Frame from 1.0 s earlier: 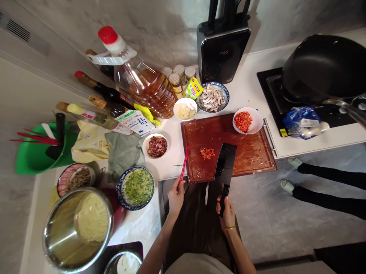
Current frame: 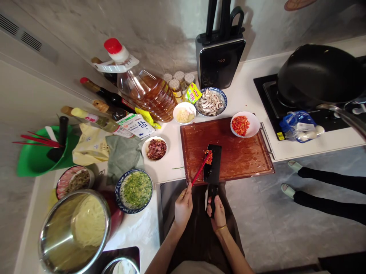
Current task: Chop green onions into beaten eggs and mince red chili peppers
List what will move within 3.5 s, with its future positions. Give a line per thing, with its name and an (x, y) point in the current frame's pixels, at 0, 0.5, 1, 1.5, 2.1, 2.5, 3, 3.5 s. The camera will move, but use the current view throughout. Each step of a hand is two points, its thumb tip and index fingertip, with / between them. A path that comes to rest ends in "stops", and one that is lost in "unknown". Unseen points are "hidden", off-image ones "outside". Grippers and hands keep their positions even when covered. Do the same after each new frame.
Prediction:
black cleaver: (212, 168) (245, 154) (272, 147) (223, 153) (230, 167) (221, 168) (215, 169) (212, 169)
pair of red chopsticks: (198, 171) (223, 164) (230, 131) (179, 152) (182, 169) (190, 181) (197, 180) (195, 171)
small pile of minced red chili: (209, 157) (236, 138) (245, 124) hidden hidden hidden hidden hidden
left hand: (190, 195)/(192, 183) (199, 178)/(207, 169) (218, 139)/(226, 131) (177, 172)/(175, 163) (174, 188)/(176, 178) (179, 208)/(182, 196) (189, 204)/(191, 192) (186, 193)/(188, 181)
right hand: (216, 196)/(210, 199) (261, 190)/(251, 191) (298, 180)/(288, 188) (247, 178)/(245, 169) (241, 200)/(235, 202) (229, 198)/(224, 197) (220, 198)/(216, 195) (218, 198)/(214, 198)

